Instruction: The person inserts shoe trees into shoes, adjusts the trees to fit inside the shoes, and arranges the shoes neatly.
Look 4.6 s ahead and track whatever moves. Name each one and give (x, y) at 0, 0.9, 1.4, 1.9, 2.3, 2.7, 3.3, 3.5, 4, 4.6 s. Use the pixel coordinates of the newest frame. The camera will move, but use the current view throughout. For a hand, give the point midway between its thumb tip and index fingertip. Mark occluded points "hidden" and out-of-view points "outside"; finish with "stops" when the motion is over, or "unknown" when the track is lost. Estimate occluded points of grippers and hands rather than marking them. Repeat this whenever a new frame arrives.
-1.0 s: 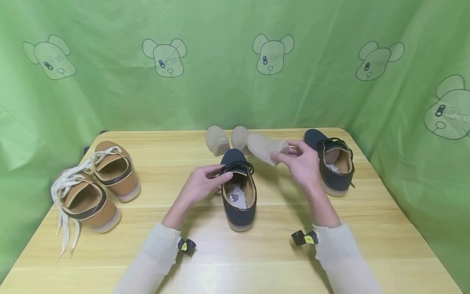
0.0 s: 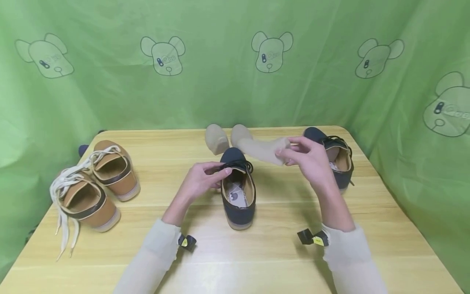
beige shoe tree: (264, 150) (264, 165) (260, 175) (250, 182) (245, 183) (242, 183) (239, 183) stops
right hand: (291, 145) (292, 153) (284, 163) (272, 172) (262, 173) (257, 173) (249, 175) (249, 176) (255, 177) (252, 180)

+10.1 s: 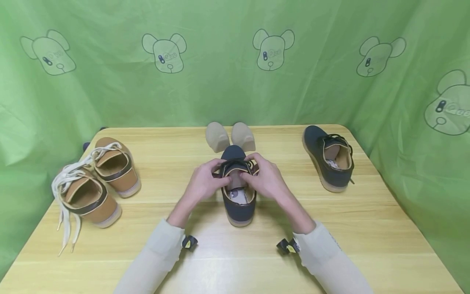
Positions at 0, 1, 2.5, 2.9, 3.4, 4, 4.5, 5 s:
left hand: (241, 170) (241, 170) (243, 171) (242, 171) (243, 171) (234, 170) (231, 188) (236, 185)
right hand: (254, 167) (254, 167) (254, 168) (255, 167) (256, 168) (261, 170) (260, 179) (260, 179)

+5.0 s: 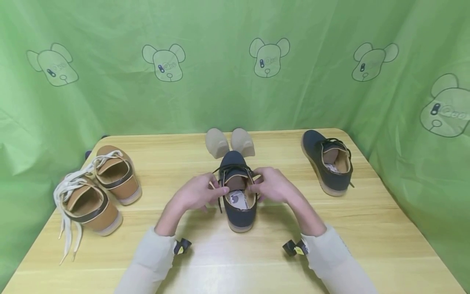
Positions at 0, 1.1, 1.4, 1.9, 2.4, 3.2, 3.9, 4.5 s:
beige shoe tree: (236, 183) (236, 184) (239, 182) (246, 179) (263, 170) (286, 163) (291, 160) (300, 157)
navy shoe with black laces: (239, 192) (240, 193) (241, 192) (248, 188) (265, 180) (288, 171) (292, 168) (300, 165)
left hand: (236, 190) (238, 191) (240, 190) (245, 188) (260, 178) (288, 163) (291, 159) (301, 160)
right hand: (259, 183) (266, 182) (269, 181) (276, 178) (293, 170) (316, 158) (320, 155) (329, 154)

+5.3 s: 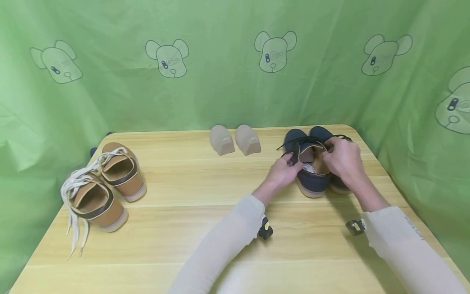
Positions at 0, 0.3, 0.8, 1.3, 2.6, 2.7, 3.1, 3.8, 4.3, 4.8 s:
left hand: (307, 157) (307, 157) (308, 158) (299, 166) (206, 152) (196, 152) (165, 152) (128, 151) (128, 159) (124, 163)
right hand: (335, 148) (335, 149) (335, 149) (336, 148) (272, 142) (265, 143) (238, 150) (204, 161) (175, 166) (152, 175)

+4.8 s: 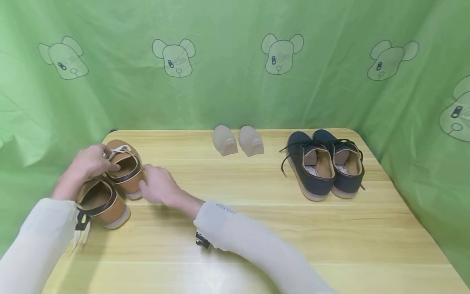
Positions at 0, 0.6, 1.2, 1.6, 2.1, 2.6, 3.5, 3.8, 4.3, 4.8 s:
tan shoe with white laces: (126, 170) (125, 167) (130, 169) (144, 172) (164, 172) (164, 174) (176, 176) (180, 178) (191, 179) (202, 182)
left hand: (128, 161) (127, 164) (132, 167) (147, 162) (163, 162) (164, 164) (175, 164) (178, 163) (189, 166) (201, 168)
right hand: (156, 173) (145, 176) (154, 176) (171, 175) (186, 179) (184, 171) (196, 172) (199, 171) (210, 175) (221, 182)

